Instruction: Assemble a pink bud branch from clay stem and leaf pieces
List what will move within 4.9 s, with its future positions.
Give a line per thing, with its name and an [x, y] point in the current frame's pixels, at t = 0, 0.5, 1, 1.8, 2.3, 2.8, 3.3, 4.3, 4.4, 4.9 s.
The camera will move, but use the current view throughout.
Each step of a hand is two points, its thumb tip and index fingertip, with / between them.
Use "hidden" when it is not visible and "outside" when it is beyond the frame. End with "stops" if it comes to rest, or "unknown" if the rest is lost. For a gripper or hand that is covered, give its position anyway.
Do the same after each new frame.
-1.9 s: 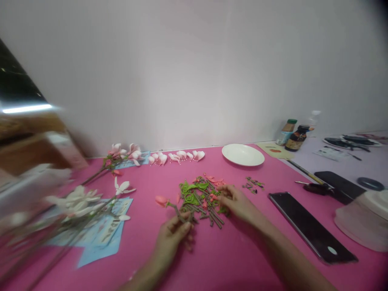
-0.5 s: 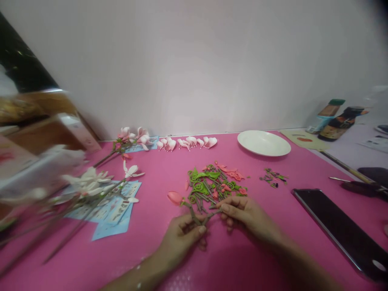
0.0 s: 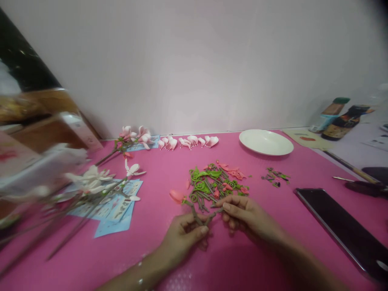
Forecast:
short brown stem piece: [217, 206] [217, 207] [218, 208] [217, 207] [216, 206] [216, 212] [215, 215] [218, 207] [217, 209] [217, 210]
left hand: [211, 229]/[212, 224] [211, 229]/[212, 227] [209, 229]/[211, 225] [210, 228]/[211, 229] [208, 226]/[208, 229] [209, 228]/[208, 231] [210, 229]/[209, 233] [207, 226]/[208, 230] [207, 226]/[208, 231] [204, 227]/[210, 214]
right hand: [222, 206]/[218, 208] [222, 206]/[221, 212] [221, 208]/[219, 215] [222, 204]/[220, 208] [220, 206]/[215, 206] [221, 208]/[217, 213] [222, 209]/[217, 215] [225, 197]/[223, 209] [221, 204]/[223, 214] [220, 206]/[223, 217]

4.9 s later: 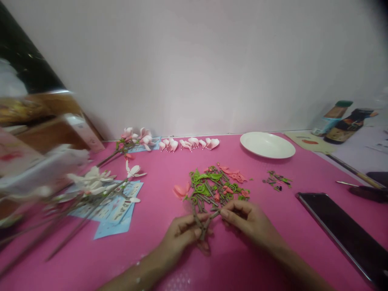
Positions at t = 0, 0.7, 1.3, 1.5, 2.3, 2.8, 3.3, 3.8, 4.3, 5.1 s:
forked branch with pink bud: [196, 215] [195, 216] [195, 216] [195, 217] [197, 215] [201, 220] [212, 228] [212, 227] [211, 230] [196, 210]
short brown stem piece: [216, 213] [216, 213] [217, 214] [215, 217] [218, 218] [223, 232] [226, 247] [226, 248] [222, 251] [217, 213]
left hand: [203, 230]/[210, 217] [206, 231]/[210, 224] [208, 232]/[211, 229] [208, 233]/[212, 227] [203, 226]/[205, 225] [202, 226]/[208, 229] [214, 243]/[212, 248] [213, 238]/[209, 251] [213, 239]/[207, 252] [202, 221]/[202, 221]
right hand: [219, 210]/[223, 221] [220, 209]/[223, 220] [222, 206]/[225, 221] [218, 213]/[219, 219] [219, 212]/[221, 221] [222, 221]/[222, 227] [214, 223]/[219, 230] [214, 223]/[221, 230] [215, 229]/[224, 234] [220, 210]/[224, 221]

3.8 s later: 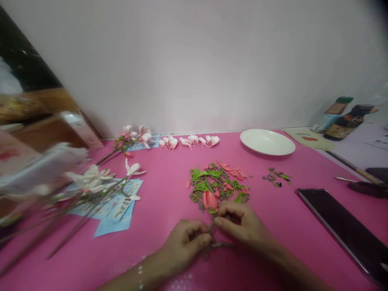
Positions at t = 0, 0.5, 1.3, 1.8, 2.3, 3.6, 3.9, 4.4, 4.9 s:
forked branch with pink bud: [213, 224] [212, 226] [197, 207] [194, 209] [187, 210] stops
short brown stem piece: [227, 244] [223, 247] [217, 210] [217, 211] [236, 196] hidden hidden hidden hidden
left hand: [214, 234]/[210, 247] [214, 235]/[208, 248] [203, 218]/[203, 218] [203, 221]/[204, 217] [204, 221]/[204, 219] [204, 219]/[200, 219] stops
right hand: [215, 220]/[221, 227] [216, 225]/[225, 230] [221, 207]/[225, 217] [222, 208]/[223, 218] [248, 189]/[236, 198] [246, 188]/[241, 186] [243, 187]/[238, 187] [239, 189]/[234, 187] [238, 196]/[230, 193]

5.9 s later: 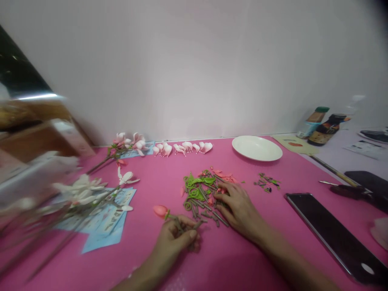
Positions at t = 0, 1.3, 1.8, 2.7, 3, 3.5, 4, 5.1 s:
forked branch with pink bud: [176, 221] [172, 227] [172, 229] [172, 230] [172, 229] [172, 229] [172, 230] [178, 241]
left hand: [197, 230]/[194, 228] [197, 230]/[192, 231] [195, 230]/[190, 233] [197, 231]/[190, 232] [196, 231]/[191, 232] [196, 230]/[191, 232] [197, 231]/[192, 231] [207, 244]/[203, 244]
right hand: [220, 204]/[214, 198] [237, 198]/[238, 204] [231, 204]/[233, 209] [231, 203]/[229, 206] [230, 202]/[229, 207] [230, 200]/[230, 204] [216, 197]/[217, 201] [202, 252]/[207, 252]

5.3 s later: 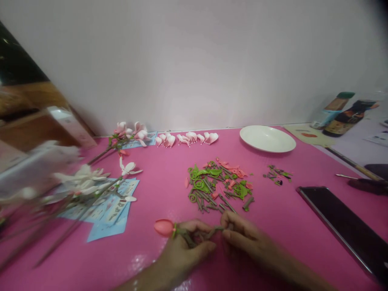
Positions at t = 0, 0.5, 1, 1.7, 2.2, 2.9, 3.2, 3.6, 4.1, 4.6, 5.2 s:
forked branch with pink bud: [185, 235] [193, 239] [186, 232] [185, 223] [187, 223] [189, 225] [189, 225] [186, 219] [188, 222] [189, 225] [184, 226]
twig with green leaf tip: [221, 229] [219, 247] [236, 218] [222, 216] [222, 223] [216, 231] [215, 231] [221, 217] [225, 217] [225, 224] [221, 227]
left hand: [218, 244]/[214, 238] [224, 253]/[217, 260] [216, 242]/[214, 241] [213, 235]/[210, 226] [213, 234]/[209, 234] [215, 236]/[212, 245] [215, 235]/[211, 240] [206, 227]/[208, 233] [209, 235]/[216, 228] [212, 237]/[220, 230] [210, 234]/[210, 234]
right hand: [222, 231]/[224, 239] [219, 248]/[230, 263] [227, 214]/[239, 227] [221, 215]/[213, 211] [223, 222]/[220, 223] [223, 230]/[218, 235] [223, 230]/[216, 232] [227, 213]/[228, 225] [229, 214]/[231, 230] [226, 217]/[234, 236] [225, 223]/[232, 234]

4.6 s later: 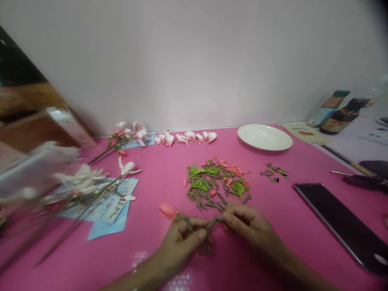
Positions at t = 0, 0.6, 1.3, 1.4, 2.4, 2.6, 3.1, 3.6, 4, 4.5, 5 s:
twig with green leaf tip: [222, 220] [218, 223] [217, 220] [216, 222] [224, 221] [227, 223] [223, 233] [223, 227] [224, 225] [219, 222] [217, 227]
left hand: [209, 232]/[218, 226] [207, 229]/[208, 230] [206, 228]/[206, 228] [206, 228]/[208, 227] [211, 236]/[207, 240] [211, 239]/[209, 239] [212, 241]/[211, 240] [212, 236]/[212, 236] [211, 231]/[210, 231] [209, 229]/[210, 229] [209, 229]/[210, 232]
right hand: [223, 213]/[231, 231] [222, 219]/[228, 230] [220, 218]/[221, 223] [220, 219]/[222, 225] [227, 217]/[223, 218] [222, 228]/[218, 221] [221, 239]/[222, 236] [220, 229]/[223, 231] [220, 229]/[220, 224] [219, 226]/[221, 226] [216, 229]/[219, 234]

